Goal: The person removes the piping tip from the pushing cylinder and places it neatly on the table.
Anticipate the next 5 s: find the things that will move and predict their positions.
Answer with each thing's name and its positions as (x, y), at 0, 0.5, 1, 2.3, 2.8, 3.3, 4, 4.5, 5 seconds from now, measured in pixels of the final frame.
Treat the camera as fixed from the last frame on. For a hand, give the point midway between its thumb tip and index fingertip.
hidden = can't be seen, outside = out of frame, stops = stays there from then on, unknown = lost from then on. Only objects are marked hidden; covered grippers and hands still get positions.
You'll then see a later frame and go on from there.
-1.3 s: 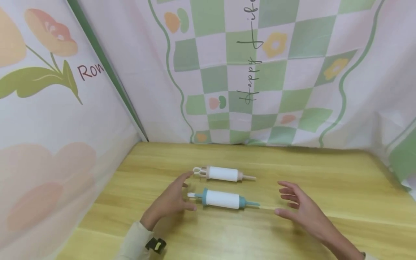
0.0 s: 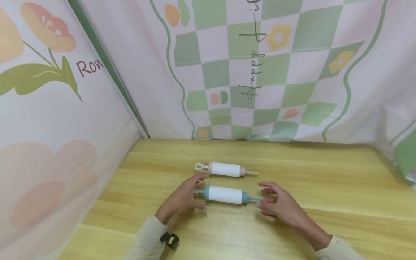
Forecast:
white and blue piping cylinder: (224, 194) (224, 194) (224, 197) (232, 189) stops
blue screw ring: (245, 197) (245, 197) (245, 200) (257, 190) (259, 192) (259, 194) (258, 190) stops
blue piping tip: (254, 199) (254, 199) (254, 201) (269, 190) (273, 191) (273, 193) (270, 192) (273, 193) (269, 191)
left hand: (216, 191) (218, 194) (218, 196) (223, 190) stops
right hand: (266, 193) (258, 194) (253, 197) (263, 187) (267, 184) (267, 189) stops

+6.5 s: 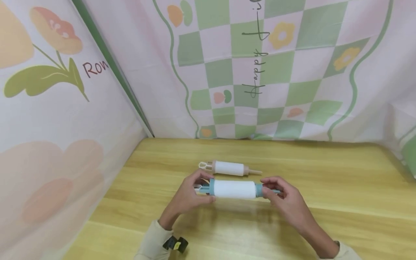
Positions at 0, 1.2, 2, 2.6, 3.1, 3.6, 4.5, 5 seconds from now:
white and blue piping cylinder: (233, 188) (235, 191) (236, 192) (237, 192) (235, 191) (234, 191) (233, 196) (232, 200)
blue screw ring: (259, 190) (259, 192) (258, 191) (258, 192) (261, 189) (267, 188) (276, 190) (275, 190)
left hand: (223, 188) (222, 189) (222, 189) (221, 188) (221, 188) (221, 190) (219, 194) (220, 197)
right hand: (270, 185) (270, 183) (267, 189) (268, 186) (270, 187) (277, 187) (286, 189) (286, 189)

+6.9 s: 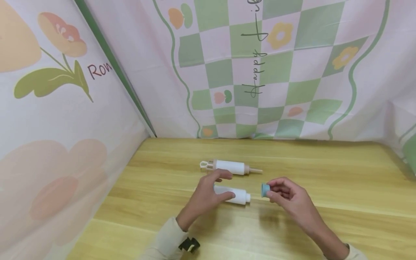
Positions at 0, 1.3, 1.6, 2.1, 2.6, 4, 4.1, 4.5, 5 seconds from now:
blue screw ring: (265, 191) (258, 194) (258, 194) (254, 190) (253, 191) (253, 188) (253, 189) (255, 189) (261, 189)
blue piping tip: hidden hidden hidden (263, 194) (262, 193) (260, 189) (260, 189) (249, 189) (251, 189)
left hand: (242, 186) (266, 196) (266, 196) (263, 192) (262, 193) (260, 189) stops
right hand: (276, 188) (268, 193) (269, 192) (274, 194) (275, 194) (266, 187) (265, 187) (265, 187) (272, 187)

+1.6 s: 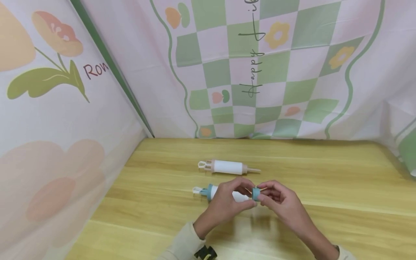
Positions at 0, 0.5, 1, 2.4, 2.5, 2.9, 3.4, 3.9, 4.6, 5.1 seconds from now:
blue screw ring: (256, 194) (252, 190) (252, 191) (251, 188) (251, 189) (253, 189) (259, 188) (285, 192) (302, 195) (304, 199)
blue piping tip: hidden (261, 194) (260, 193) (258, 189) (258, 189) (247, 189) (249, 189) (257, 190) (273, 190) (284, 198)
left hand: (265, 196) (261, 192) (260, 193) (258, 189) (259, 189) (258, 189) (257, 189) (262, 194) (276, 193) (286, 201)
right hand: (267, 192) (273, 193) (273, 194) (264, 187) (264, 187) (264, 187) (270, 186) (291, 190) (307, 193) (313, 199)

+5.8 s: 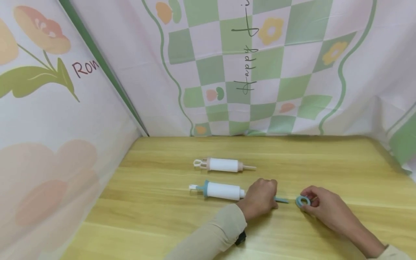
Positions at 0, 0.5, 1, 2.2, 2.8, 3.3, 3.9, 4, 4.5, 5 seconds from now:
white and pink piping cylinder: (224, 165) (224, 165) (224, 165) (224, 165) (224, 165) (224, 165) (223, 167) (224, 167) (227, 162) (236, 161)
left hand: (284, 202) (286, 197) (281, 184) (217, 157) (209, 158) (214, 162) (218, 166) (218, 166) (221, 162) (227, 159)
right hand: (309, 201) (308, 197) (280, 180) (264, 162) (264, 161) (254, 164) (248, 166) (249, 166) (254, 161) (267, 159)

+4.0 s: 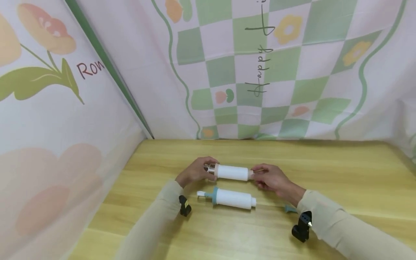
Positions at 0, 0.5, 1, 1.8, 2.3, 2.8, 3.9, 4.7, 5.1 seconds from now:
white and pink piping cylinder: (233, 173) (237, 168) (248, 168) (257, 174) (259, 175) (257, 175) stops
left hand: (227, 171) (230, 167) (238, 165) (244, 171) (246, 172) (244, 172) (245, 174) stops
right hand: (260, 172) (266, 167) (281, 166) (292, 171) (293, 173) (294, 172) (295, 172) (293, 172) (292, 174)

